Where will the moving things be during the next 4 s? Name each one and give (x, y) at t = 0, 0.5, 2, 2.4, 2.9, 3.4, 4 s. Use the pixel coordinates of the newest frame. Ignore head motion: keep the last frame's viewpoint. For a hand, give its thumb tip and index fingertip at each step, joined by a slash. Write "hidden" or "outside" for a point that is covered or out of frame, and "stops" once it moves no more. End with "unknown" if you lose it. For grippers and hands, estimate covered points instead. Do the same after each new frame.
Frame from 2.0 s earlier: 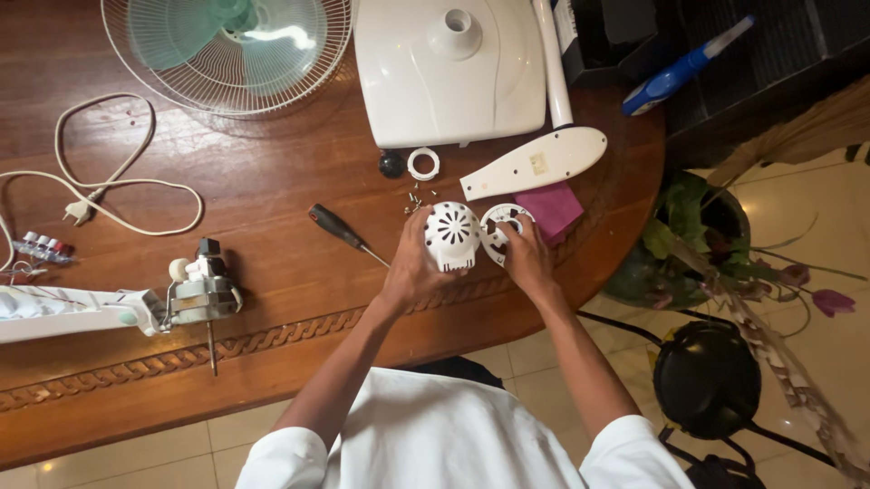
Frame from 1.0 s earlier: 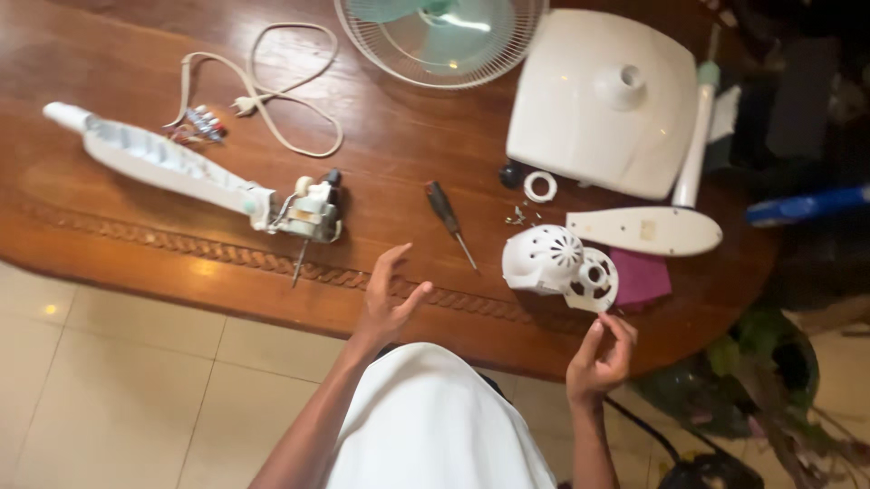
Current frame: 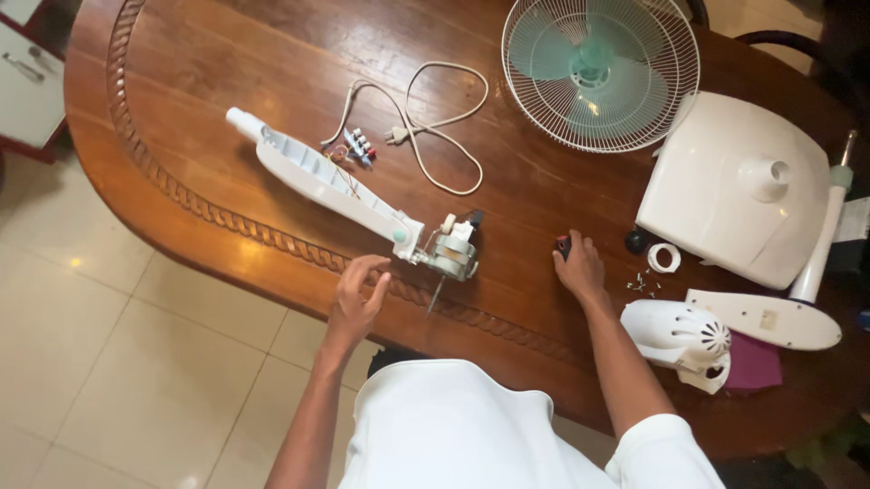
screwdriver with black and red handle: (563, 247) (602, 238) (466, 291) (474, 294) (483, 290) (462, 289) (463, 289)
left hand: (386, 277)/(384, 260) (415, 267)/(408, 223) (415, 264)/(414, 243) (403, 258)/(418, 241) (412, 263)/(412, 247) stops
right hand: (556, 251)/(574, 229) (617, 240)/(642, 238) (463, 297)/(474, 294) (472, 300)/(481, 296) (480, 299)/(488, 290) (455, 295)/(465, 288) (457, 297)/(466, 291)

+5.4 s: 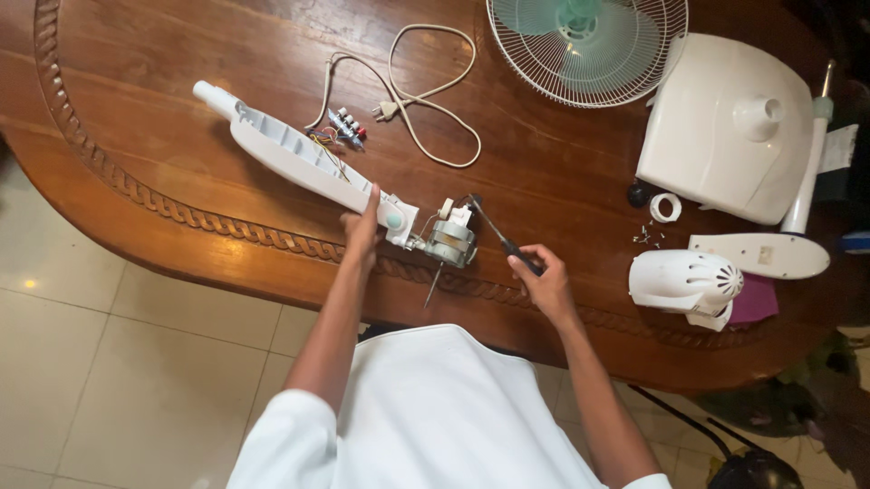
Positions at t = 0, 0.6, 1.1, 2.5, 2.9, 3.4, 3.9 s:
screwdriver with black and red handle: (510, 244) (534, 235) (570, 249) (510, 194) (504, 192) (506, 187) (505, 183)
white fan column with attached motor and cord: (326, 173) (424, 92) (516, 80) (475, 101) (485, 96) (478, 96) (489, 98)
left hand: (376, 191)/(362, 207) (452, 167)/(420, 139) (488, 178)/(480, 130) (462, 198)/(457, 156) (466, 201)/(460, 160) stops
right hand: (510, 259)/(515, 253) (534, 249)/(540, 243) (566, 261)/(589, 244) (499, 199)/(525, 165) (492, 196)/(518, 160) stops

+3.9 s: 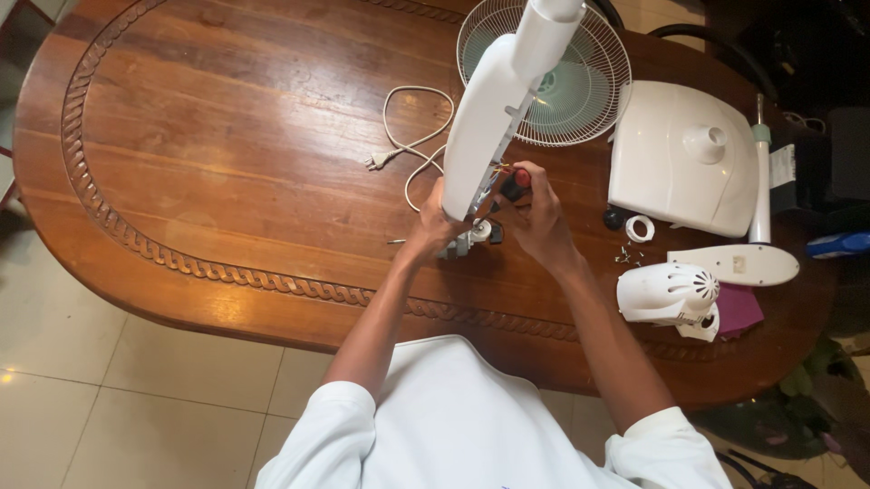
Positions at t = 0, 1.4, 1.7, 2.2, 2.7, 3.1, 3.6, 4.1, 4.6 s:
screwdriver with black and red handle: (507, 190) (516, 192) (497, 190) (506, 185) (486, 198) (488, 180) (479, 181) (473, 176) (475, 174)
white fan column with attached motor and cord: (483, 132) (466, 129) (487, 132) (497, 131) (490, 117) (471, 169) (444, 123) (439, 112) (437, 106)
left hand: (474, 218)/(463, 186) (467, 220)/(457, 177) (484, 218)/(467, 183) (480, 215)/(468, 184) (551, 151)/(458, 43) (544, 2)/outside outside/(495, 2) outside/(497, 10) (551, 4)/(507, 6)
right hand: (496, 197)/(515, 166) (508, 179)/(538, 168) (482, 201)/(497, 161) (486, 196)/(510, 166) (470, 208)/(485, 164) (473, 182)/(492, 150) (464, 173)/(482, 130) (471, 181)/(471, 149) (464, 171)/(473, 136)

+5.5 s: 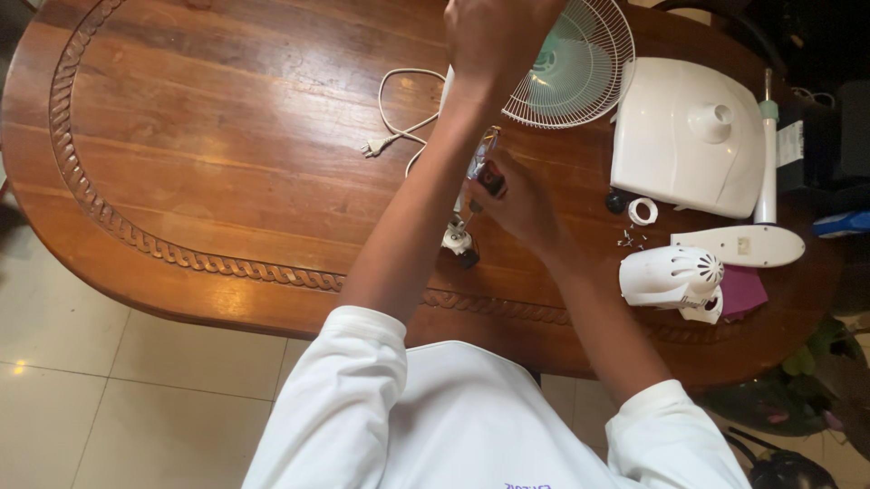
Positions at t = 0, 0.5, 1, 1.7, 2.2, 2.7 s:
screwdriver with black and red handle: (487, 183) (479, 195) (476, 203) (503, 211) (542, 238) (545, 242)
white fan column with attached motor and cord: (450, 95) (488, 96) (490, 123) (551, 132) (586, 159) (601, 169)
left hand: outside/(527, 0) (529, 138)/(456, 43) (455, 196)/(446, 169) (481, 210)/(466, 181) (490, 228)/(482, 194) (470, 213)/(475, 205)
right hand: (468, 184)/(475, 161) (458, 195)/(467, 173) (453, 199)/(468, 178) (483, 205)/(505, 188) (547, 224)/(568, 223) (550, 237)/(566, 231)

